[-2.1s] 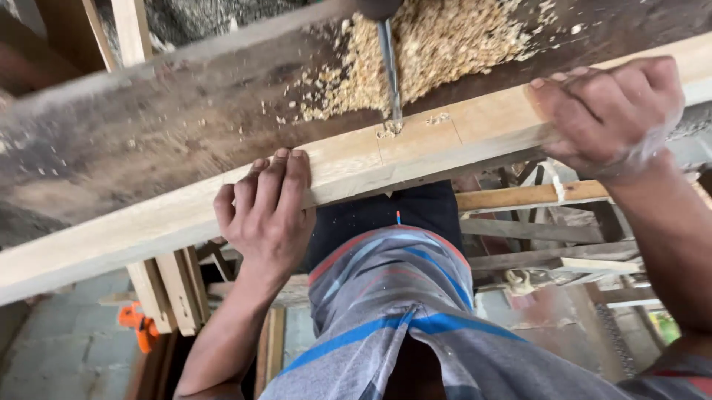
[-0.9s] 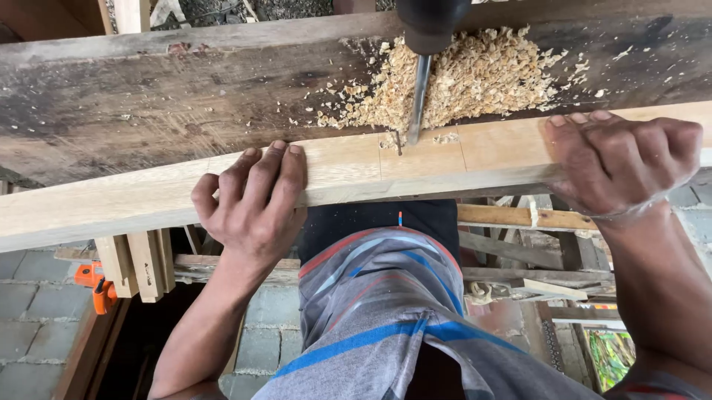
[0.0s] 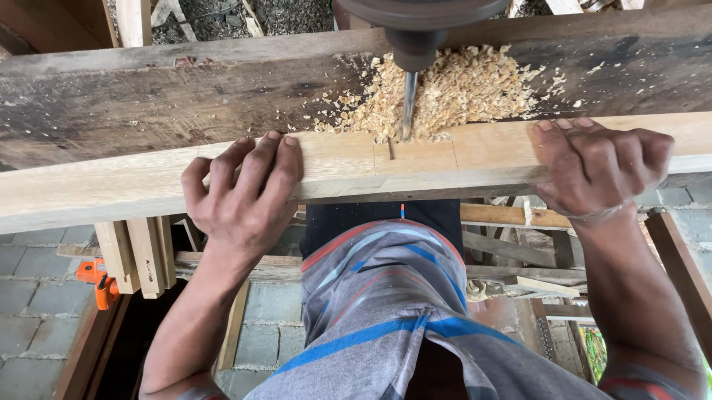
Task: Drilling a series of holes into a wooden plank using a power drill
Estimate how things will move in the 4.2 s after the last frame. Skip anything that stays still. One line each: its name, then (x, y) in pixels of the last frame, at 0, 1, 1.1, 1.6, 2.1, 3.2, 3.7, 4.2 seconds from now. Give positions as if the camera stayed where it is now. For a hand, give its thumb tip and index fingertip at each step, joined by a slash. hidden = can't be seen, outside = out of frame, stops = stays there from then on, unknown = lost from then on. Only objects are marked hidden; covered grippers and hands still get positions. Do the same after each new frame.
long pale wooden plank: (352, 164) (352, 166) (353, 165) (360, 165) (357, 166) (357, 172) (375, 170) (380, 169)
left hand: (281, 138)/(289, 147) (288, 141)/(297, 145) (286, 139)/(294, 150) (299, 147)/(304, 149) (294, 143)/(300, 148) (278, 156)/(291, 166) (296, 156)/(311, 164) (303, 154)/(319, 167)
right hand: (528, 175)/(542, 121) (553, 144)/(550, 122) (543, 146)/(550, 117) (528, 163)/(561, 111) (542, 143)/(556, 114) (540, 152)/(564, 121) (549, 174)/(579, 131) (545, 178)/(593, 126)

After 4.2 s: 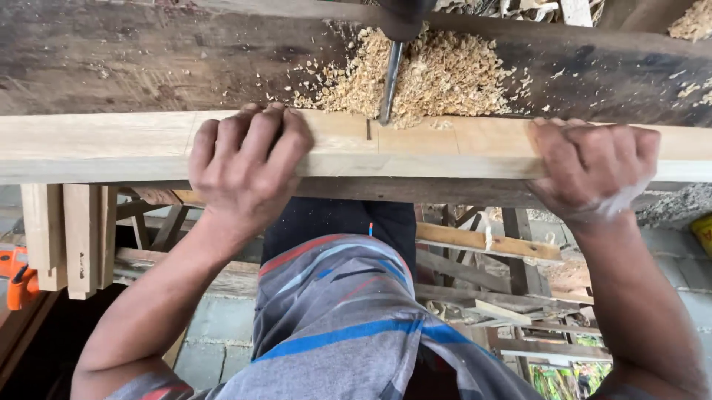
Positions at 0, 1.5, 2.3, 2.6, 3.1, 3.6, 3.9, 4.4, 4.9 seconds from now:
long pale wooden plank: (354, 143) (354, 221) (342, 181) (347, 178) (336, 182) (326, 155) (320, 151) (313, 149) (313, 153)
left hand: (276, 108)/(291, 124) (304, 220)/(320, 212) (453, 248)/(484, 235) (375, 208)/(380, 192) (297, 184)/(309, 187) (257, 136)/(275, 138) (254, 122)/(267, 128) (235, 128)/(260, 123) (235, 138)/(259, 136)

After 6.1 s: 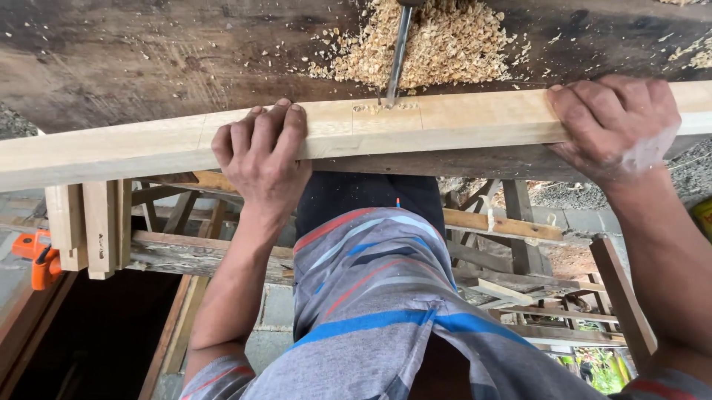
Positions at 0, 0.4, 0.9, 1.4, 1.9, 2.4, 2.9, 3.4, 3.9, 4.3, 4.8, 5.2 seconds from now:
long pale wooden plank: (334, 129) (336, 112) (335, 116) (342, 111) (339, 115) (337, 108) (336, 107) (337, 105) (356, 108) (334, 105) (359, 115) (331, 112)
left hand: (278, 124)/(296, 106) (283, 91)/(300, 88) (287, 92)/(296, 91) (290, 89)/(306, 87) (289, 92)/(304, 88) (288, 84)/(297, 82) (284, 72)/(290, 75) (293, 69)/(300, 73) (306, 72)/(313, 75) (284, 62)/(292, 69) (315, 76)/(318, 82) (281, 85)/(283, 90)
right hand: (533, 130)/(561, 88) (538, 132)/(570, 89) (539, 138)/(566, 93) (544, 141)/(570, 90) (534, 135)/(574, 82) (542, 125)/(570, 85) (528, 132)/(563, 91) (551, 115)/(566, 92) (554, 122)/(575, 94) (535, 121)/(552, 92) (564, 122)/(585, 97) (524, 133)/(554, 101)

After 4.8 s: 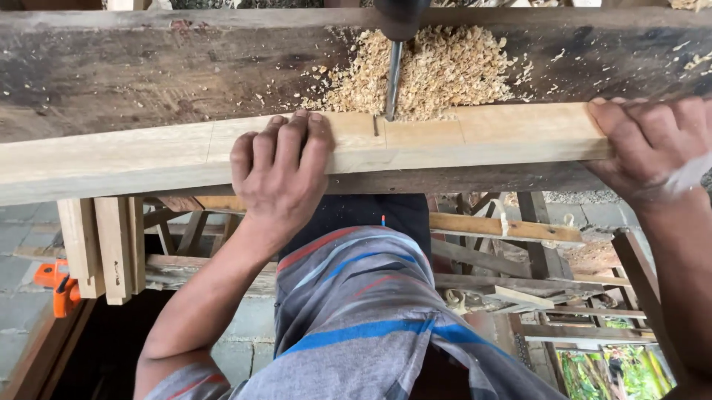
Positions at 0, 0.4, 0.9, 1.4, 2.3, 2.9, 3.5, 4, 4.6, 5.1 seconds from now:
long pale wooden plank: (360, 143) (331, 143) (326, 184) (328, 179) (320, 151) (316, 146) (313, 143) (315, 138) (314, 139) (318, 155)
left hand: (311, 114)/(314, 121) (275, 125)/(278, 131) (401, 215)/(402, 192) (285, 180)/(277, 165) (243, 121)/(258, 131) (239, 116)/(255, 125) (240, 111)/(250, 122) (239, 107)/(251, 115) (236, 115)/(251, 120) (256, 133)/(266, 140)
right hand: (581, 134)/(603, 105) (538, 149)/(569, 113) (524, 166)/(519, 161) (523, 176)/(524, 150) (521, 151)/(540, 116) (521, 142)/(541, 113) (526, 150)/(546, 105) (529, 148)/(550, 101) (537, 150)/(555, 98) (530, 140)/(560, 96)

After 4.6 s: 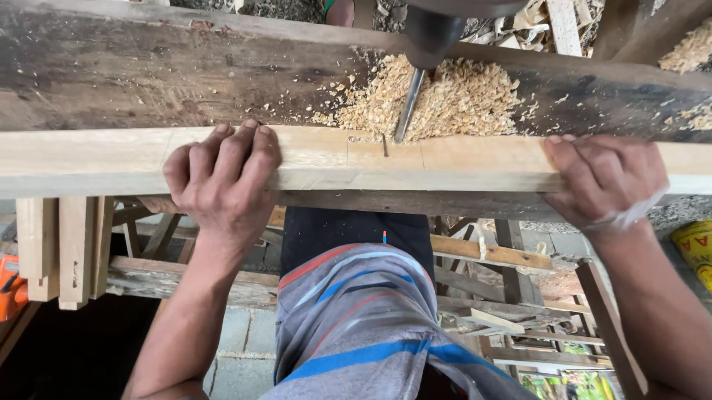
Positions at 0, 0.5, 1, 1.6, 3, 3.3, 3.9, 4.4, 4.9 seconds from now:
long pale wooden plank: (327, 158) (328, 173) (332, 162) (330, 163) (336, 159) (348, 163) (332, 161) (314, 158) (362, 166)
left hand: (253, 127)/(268, 134) (269, 147)/(279, 154) (267, 127)/(278, 139) (259, 129)/(270, 138) (257, 122)/(274, 133) (284, 124)/(295, 129) (264, 121)/(276, 126) (243, 121)/(259, 130) (304, 130)/(312, 139)
right hand: (538, 187)/(557, 139) (531, 176)/(561, 139) (535, 174)/(556, 143) (540, 154)/(557, 142) (536, 161)/(548, 153) (558, 161)/(567, 155) (550, 163)/(546, 154) (527, 166)/(531, 146) (570, 171)/(577, 154)

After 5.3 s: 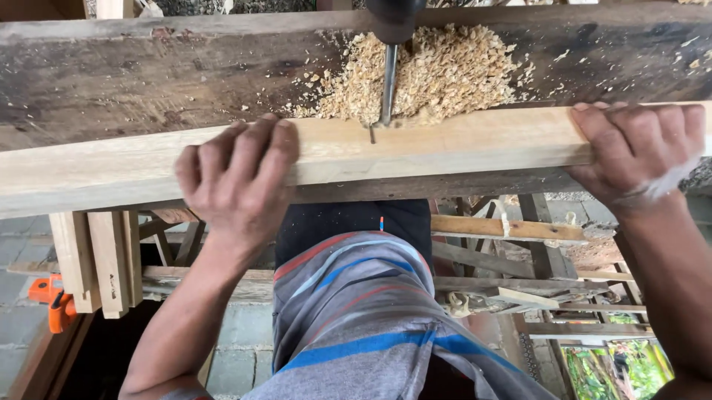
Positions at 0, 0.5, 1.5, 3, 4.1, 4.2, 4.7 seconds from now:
long pale wooden plank: (345, 150) (304, 163) (310, 172) (305, 200) (252, 165) stops
left hand: (287, 115)/(284, 121) (231, 129)/(242, 133) (417, 221)/(424, 202) (281, 213)/(262, 174) (193, 160)/(215, 153) (195, 170)/(216, 154) (204, 180)/(213, 158)
right hand: (570, 134)/(585, 110) (531, 155)/(542, 116) (540, 163)/(573, 167) (530, 206)/(495, 193) (474, 145)/(450, 158) (475, 140)/(451, 156) (473, 139)/(451, 153)

